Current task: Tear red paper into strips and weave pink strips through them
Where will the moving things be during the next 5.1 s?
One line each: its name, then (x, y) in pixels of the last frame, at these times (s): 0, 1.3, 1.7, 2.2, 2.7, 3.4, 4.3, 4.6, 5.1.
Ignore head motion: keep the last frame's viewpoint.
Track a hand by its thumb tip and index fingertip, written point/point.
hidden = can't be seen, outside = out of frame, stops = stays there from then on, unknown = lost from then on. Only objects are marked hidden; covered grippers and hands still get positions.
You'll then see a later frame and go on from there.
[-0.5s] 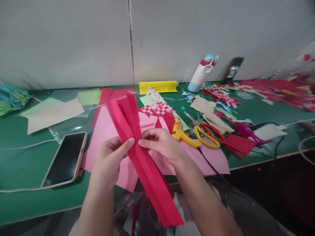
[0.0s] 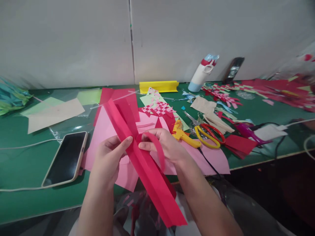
folded red paper sheet: (142, 161) (138, 151) (135, 148) (134, 146) (133, 140) (131, 138) (130, 130) stops
red paper strip: (158, 146) (153, 152) (139, 164) (149, 161) (140, 160) (140, 160) (144, 164) (150, 167) (146, 163)
left hand: (133, 137)/(133, 135) (136, 139)/(136, 138) (135, 138)/(133, 139) (134, 136)/(134, 134) (138, 141)/(137, 138) (135, 139)/(134, 138) (139, 141)/(138, 138) (138, 139)/(137, 136) (136, 138)/(134, 136)

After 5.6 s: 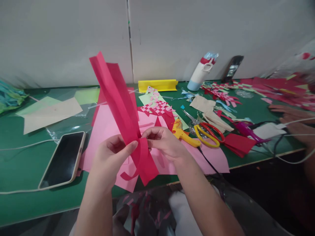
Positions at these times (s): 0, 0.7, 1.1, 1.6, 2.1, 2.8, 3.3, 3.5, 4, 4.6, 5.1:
folded red paper sheet: (125, 119) (128, 123) (127, 123) (128, 122) (127, 123) (125, 114) (133, 116) (133, 116) (133, 116) (126, 105) (129, 109)
red paper strip: (142, 165) (150, 167) (151, 172) (151, 170) (153, 172) (160, 169) (154, 167) (170, 161) (164, 163) (164, 168) (164, 159)
left hand: (138, 140)/(136, 137) (137, 140)/(137, 139) (138, 139)/(136, 140) (138, 138)/(136, 140) (138, 138)/(135, 139) (140, 135)/(138, 133) (144, 138)/(142, 137) stops
right hand: (142, 143)/(143, 140) (142, 143)/(143, 139) (142, 143)/(142, 140) (143, 144)/(143, 140) (145, 145)/(144, 141) (145, 142)/(145, 138) (146, 140)/(146, 137) stops

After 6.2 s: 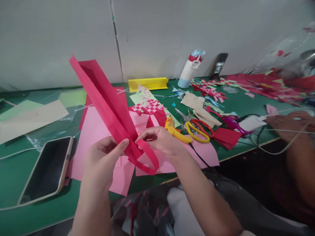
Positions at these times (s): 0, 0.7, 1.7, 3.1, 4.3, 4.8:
folded red paper sheet: (108, 109) (102, 106) (98, 107) (81, 117) (123, 147) (123, 147)
red paper strip: (156, 167) (156, 176) (166, 172) (162, 160) (131, 146) (119, 161)
left hand: (130, 139)/(128, 139) (128, 138)/(125, 138) (125, 137)/(123, 137) (113, 134)/(112, 136) (136, 145)/(137, 146) (125, 151)/(128, 162)
right hand: (138, 145)/(137, 141) (138, 148)/(137, 144) (140, 146)/(139, 144) (139, 134)/(139, 130) (148, 130)/(149, 132) (167, 118)/(176, 124)

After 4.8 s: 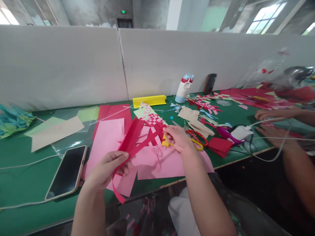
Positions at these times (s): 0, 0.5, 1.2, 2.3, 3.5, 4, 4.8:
red paper strip: (125, 162) (149, 141) (133, 149) (148, 137) (140, 142) (137, 144) (135, 147)
left hand: (130, 154)/(132, 163) (124, 156)/(126, 155) (130, 146)/(133, 142) (139, 148)/(137, 149) (128, 152)/(126, 155) (124, 153)/(123, 157) (122, 157)/(121, 161)
right hand: (163, 129)/(170, 134) (176, 124)/(178, 125) (136, 151)/(132, 152) (141, 139)/(152, 146) (155, 128)/(159, 132) (153, 130)/(157, 135) (150, 134)/(152, 137)

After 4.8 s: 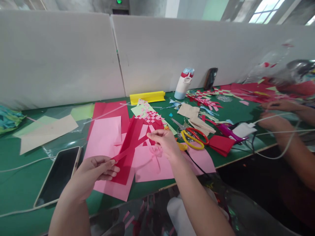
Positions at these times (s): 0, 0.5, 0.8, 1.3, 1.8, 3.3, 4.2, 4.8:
red paper strip: (131, 148) (142, 128) (156, 122) (156, 135) (158, 135) (154, 137) (148, 145) (149, 146)
left hand: (117, 159)/(115, 164) (114, 149)/(112, 145) (115, 150)/(113, 149) (121, 152)/(119, 151) (118, 153)/(117, 152) (119, 148)/(119, 147) (144, 153)/(148, 156) (145, 153)/(148, 160)
right hand: (147, 133)/(150, 136) (159, 124)/(159, 125) (169, 122)/(166, 126) (161, 147)/(162, 153) (159, 148)/(166, 158) (156, 135)/(159, 132) (154, 155)/(152, 154) (164, 172)/(166, 177)

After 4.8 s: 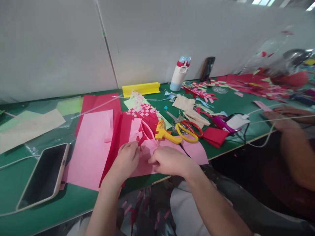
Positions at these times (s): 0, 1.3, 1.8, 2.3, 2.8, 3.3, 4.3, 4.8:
red paper strip: (141, 140) (145, 155) (124, 158) (128, 167) (130, 161) (125, 162) (126, 148) (125, 143)
pink paper strip: (148, 156) (139, 139) (146, 156) (127, 166) (132, 169) (128, 168) (113, 146) (118, 144)
left hand: (138, 149)/(140, 155) (137, 164)/(141, 169) (127, 149)/(132, 154) (125, 149)/(129, 153) (122, 145)/(127, 134) (121, 142)/(128, 137) (101, 140)/(101, 143) (109, 146)/(108, 148)
right hand: (157, 166)/(159, 172) (140, 142)/(141, 141) (137, 130)/(137, 135) (123, 138)/(124, 149) (124, 139)/(124, 150) (123, 141)/(123, 148) (127, 145)/(130, 146) (137, 139)/(135, 139)

